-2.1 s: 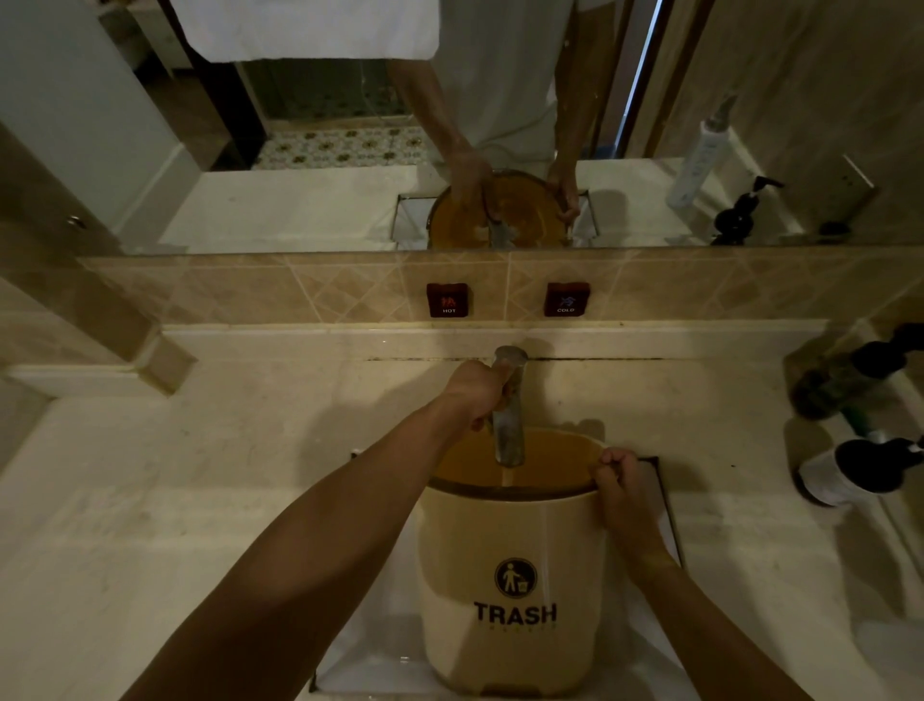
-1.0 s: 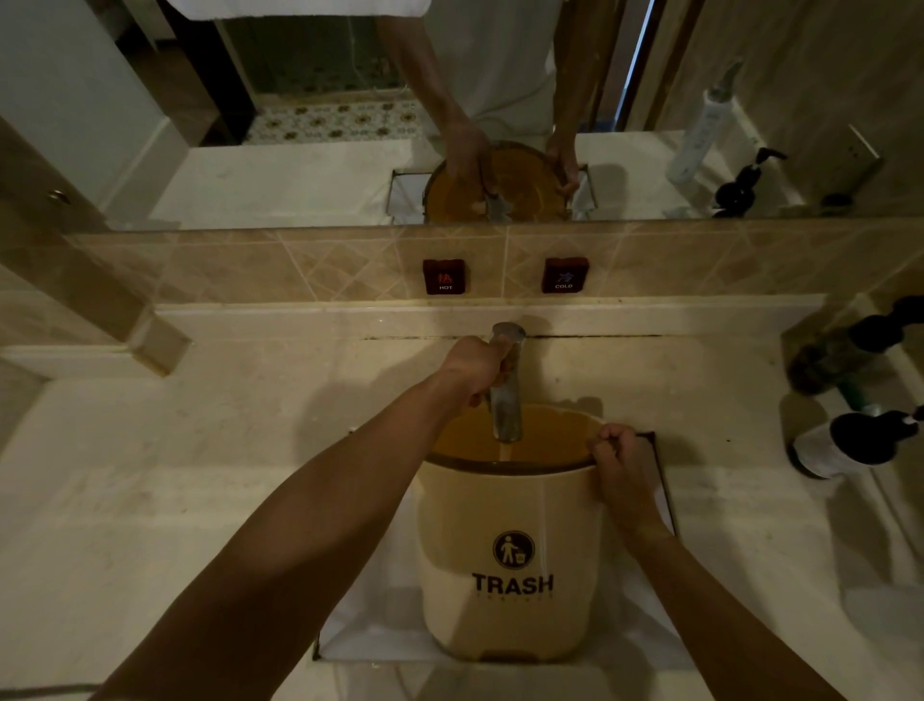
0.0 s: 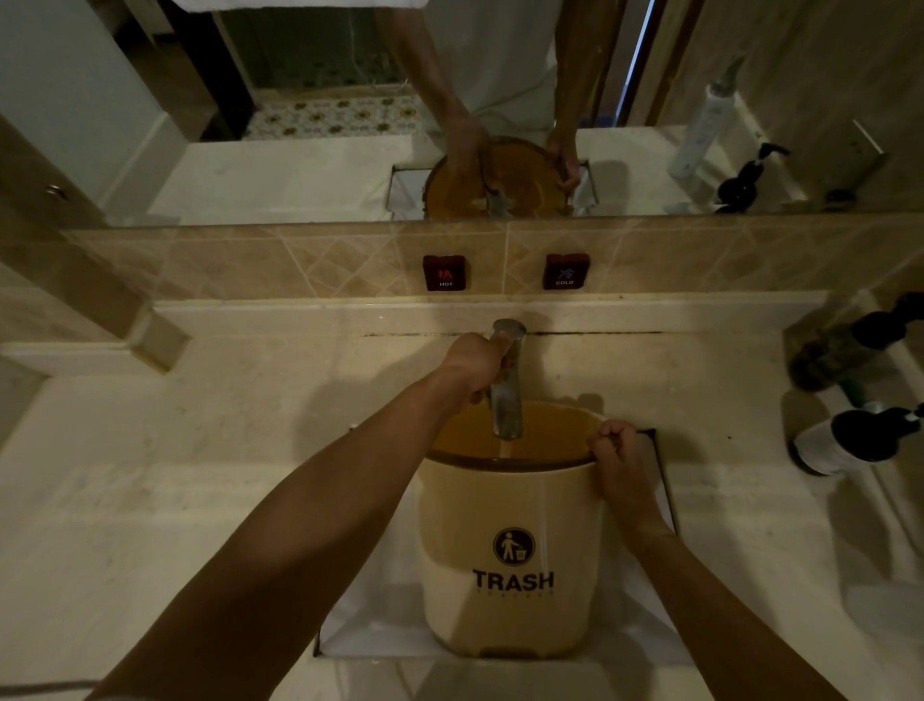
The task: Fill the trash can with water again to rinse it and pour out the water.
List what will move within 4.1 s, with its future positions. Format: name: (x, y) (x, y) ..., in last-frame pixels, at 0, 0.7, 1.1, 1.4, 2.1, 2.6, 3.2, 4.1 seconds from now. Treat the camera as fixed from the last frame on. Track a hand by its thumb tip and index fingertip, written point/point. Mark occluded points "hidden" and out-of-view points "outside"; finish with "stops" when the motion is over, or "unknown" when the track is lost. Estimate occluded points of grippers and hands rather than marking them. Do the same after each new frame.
beige plastic trash can: (513, 528) (513, 529) (513, 528) (512, 529) (512, 529) (511, 528) (509, 531) (352, 589)
chrome faucet lever: (505, 334) (505, 335) (505, 335) (505, 334) (505, 334) (502, 345) (496, 358) (496, 358)
left hand: (506, 331)/(504, 365) (502, 331)/(502, 365) (502, 331)/(502, 364) (502, 331)/(503, 366) (503, 330)/(503, 366) (499, 348)/(504, 388) (475, 492)/(441, 461) (366, 565)/(285, 513)
right hand: (594, 438)/(596, 434) (594, 440)/(596, 435) (593, 438)/(596, 435) (594, 439)/(597, 436) (592, 437)/(597, 436) (594, 438)/(597, 437) (566, 482)/(585, 446) (468, 522)/(482, 484)

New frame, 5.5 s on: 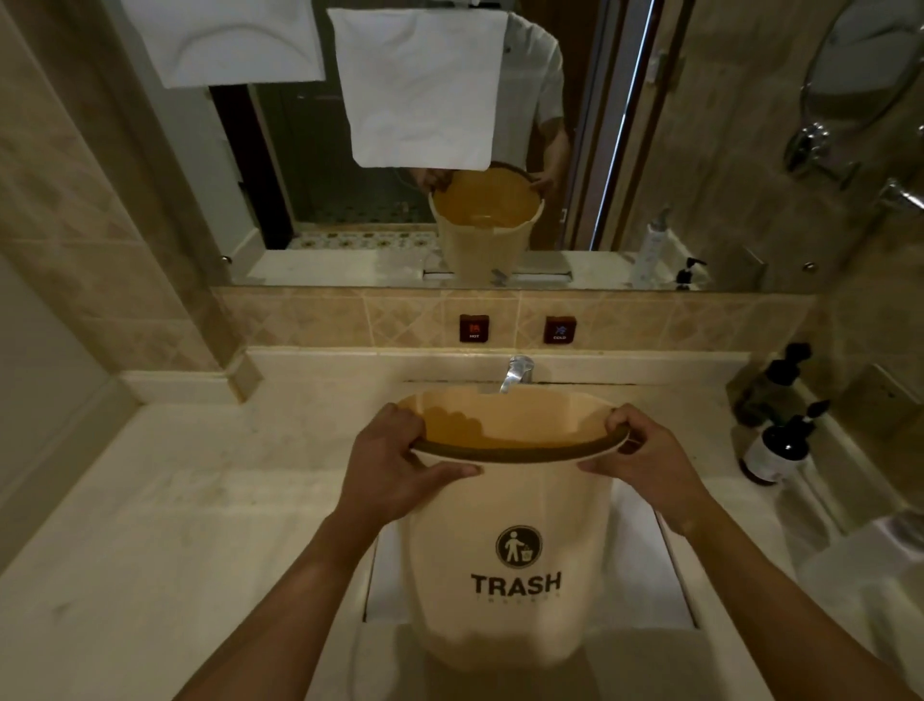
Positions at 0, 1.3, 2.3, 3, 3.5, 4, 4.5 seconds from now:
beige plastic trash can: (511, 526) (537, 515) (511, 525) (536, 522) (492, 522) (477, 504) (506, 518)
left hand: (479, 466)/(432, 452) (503, 465)/(453, 445) (480, 472)/(435, 458) (497, 475)/(453, 455) (460, 478)/(421, 449) (453, 455)/(408, 435) (478, 461)/(441, 449)
right hand: (580, 473)/(610, 447) (600, 457)/(628, 433) (576, 484)/(607, 456) (593, 481)/(620, 453) (560, 487)/(587, 456) (553, 472)/(580, 445) (572, 475)/(599, 449)

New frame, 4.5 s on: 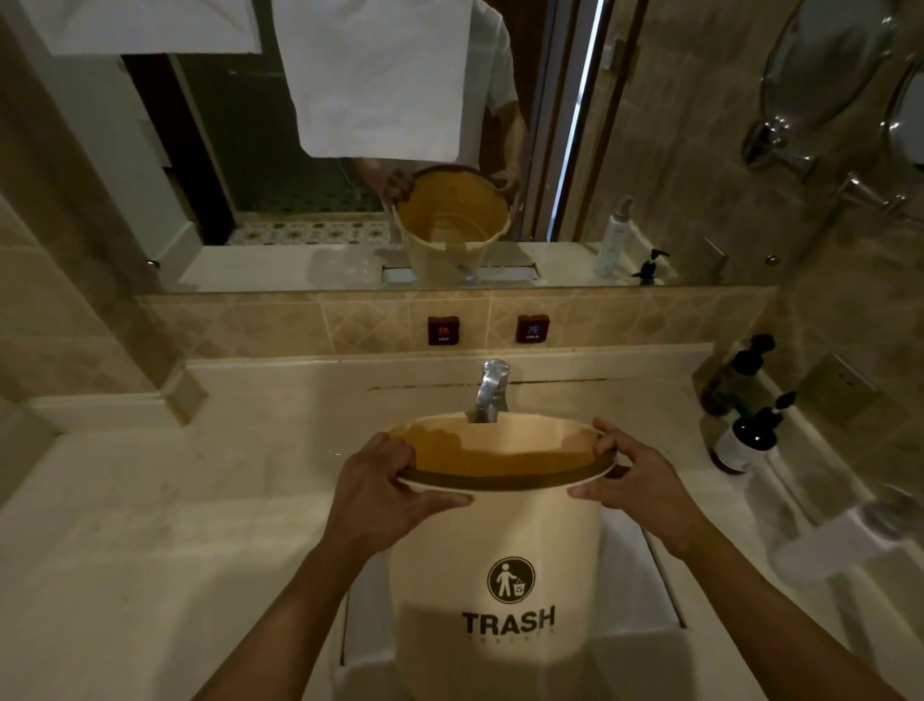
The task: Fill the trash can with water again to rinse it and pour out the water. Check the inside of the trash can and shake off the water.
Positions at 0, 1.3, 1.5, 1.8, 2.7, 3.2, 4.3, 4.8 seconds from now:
beige plastic trash can: (500, 555) (419, 585) (414, 595) (403, 585) (405, 522) (400, 513) (450, 495) (419, 408)
left hand: (467, 499)/(421, 481) (481, 466)/(433, 452) (481, 471)/(433, 461) (478, 466)/(443, 452) (498, 444)/(472, 401) (472, 415)/(442, 370) (337, 489)/(336, 447) (284, 462)/(285, 390)
right hand: (565, 498)/(590, 466) (529, 544)/(521, 549) (524, 551)/(513, 558) (520, 549)/(499, 555) (495, 546)/(466, 558) (511, 501)/(494, 511) (545, 509)/(569, 390) (546, 428)/(566, 332)

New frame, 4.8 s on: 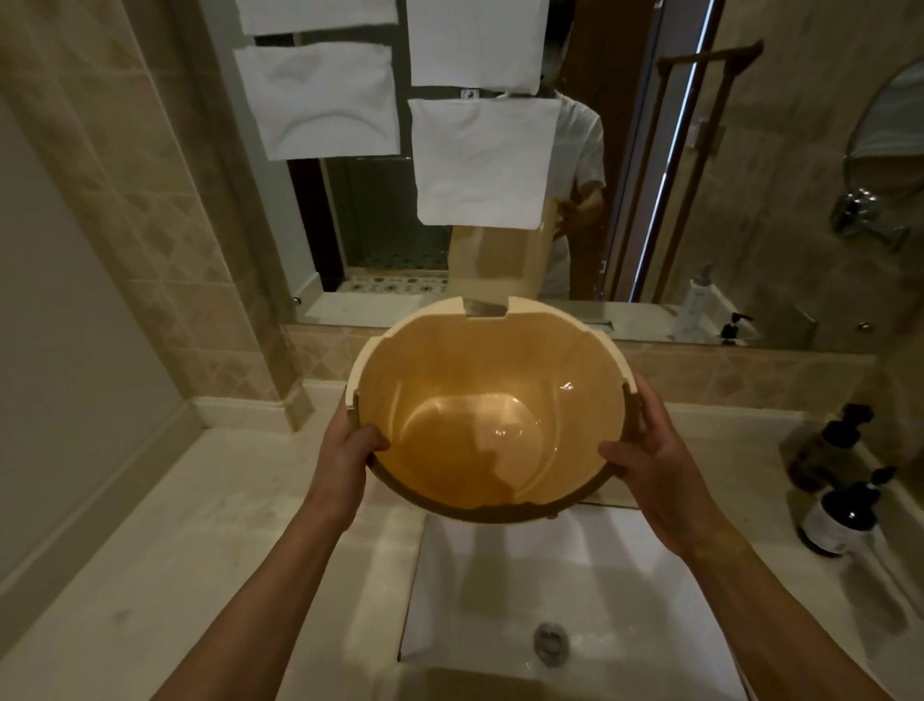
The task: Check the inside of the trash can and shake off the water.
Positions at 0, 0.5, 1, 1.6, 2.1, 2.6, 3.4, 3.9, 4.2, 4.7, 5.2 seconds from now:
beige plastic trash can: (491, 412) (491, 377) (488, 364) (445, 404) (453, 441) (522, 632) (212, 612) (162, 534) (219, 486) (263, 456) (262, 432)
left hand: (389, 438)/(395, 386) (382, 414)/(388, 367) (384, 395)/(389, 353) (346, 426)/(356, 386) (344, 494)/(355, 442) (341, 643)/(361, 573) (103, 526)/(127, 510) (58, 462)/(121, 454) (134, 471)/(174, 481) (199, 374)/(198, 352) (145, 381)/(154, 380)
right hand: (597, 445)/(618, 364) (592, 417)/(633, 322) (589, 399)/(627, 306) (551, 436)/(587, 344) (579, 468)/(606, 357) (712, 653)/(750, 526) (313, 679)/(346, 583) (278, 516)/(300, 499) (321, 474)/(341, 476) (377, 401)/(365, 408) (375, 447)/(377, 457)

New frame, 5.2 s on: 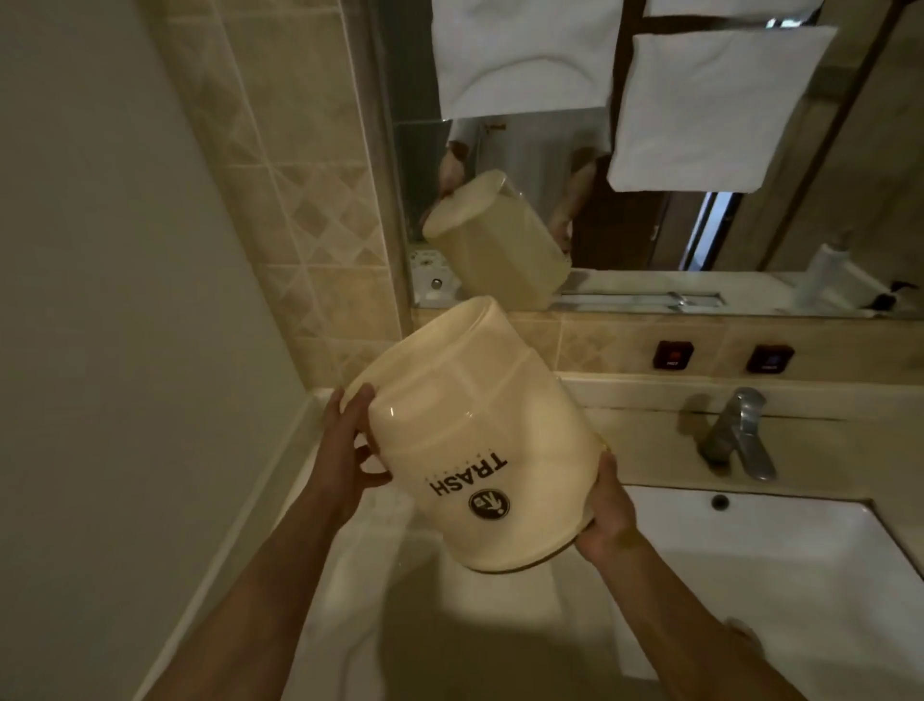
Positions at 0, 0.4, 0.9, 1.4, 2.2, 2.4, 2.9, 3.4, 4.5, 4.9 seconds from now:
beige plastic trash can: (481, 437) (482, 445) (501, 469) (502, 473) (515, 500) (531, 501) (553, 501) stops
left hand: (368, 386)/(349, 381) (430, 392)/(389, 357) (465, 438)/(421, 385) (466, 448)/(419, 394) (485, 467)/(431, 407) (502, 471)/(450, 412) (528, 478)/(466, 414) (475, 448)/(454, 416) (477, 486)/(459, 436) (500, 503)/(460, 430)
right hand: (596, 448)/(578, 456) (584, 458)/(548, 483) (595, 488)/(557, 502) (586, 482)/(578, 492) (613, 462)/(606, 455) (628, 463)/(620, 458) (653, 468)/(640, 462) (673, 450)/(656, 430) (642, 486)/(660, 440) (614, 521)/(653, 440)

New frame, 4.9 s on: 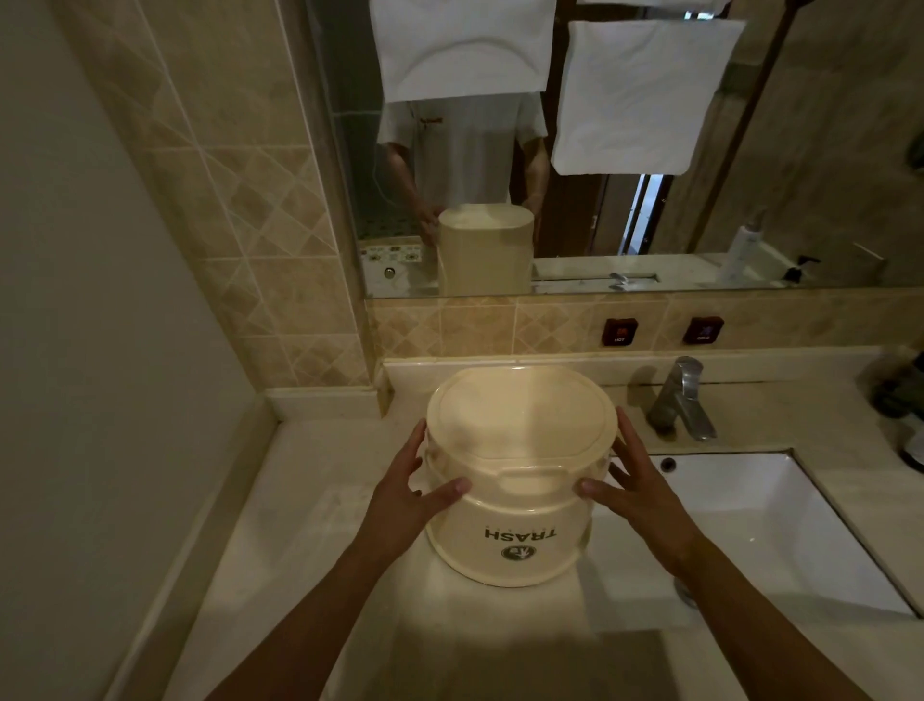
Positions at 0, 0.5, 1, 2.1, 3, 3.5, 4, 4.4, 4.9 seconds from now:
beige plastic trash can: (518, 474) (523, 456) (524, 461) (526, 472) (526, 474) (527, 473) (531, 451) (514, 473) (482, 451)
left hand: (470, 480)/(425, 415) (481, 456)/(434, 384) (484, 460)/(436, 390) (485, 487)/(434, 414) (426, 454)/(426, 438) (429, 425)/(431, 444) (431, 406)/(447, 424) (433, 406)/(413, 392) (405, 529)/(393, 425)
right hand: (579, 484)/(609, 407) (585, 462)/(607, 385) (587, 464)/(609, 387) (586, 489)/(615, 408) (631, 453)/(624, 432) (616, 438)/(613, 448) (614, 421)/(592, 430) (600, 404)/(590, 395) (589, 441)/(572, 416)

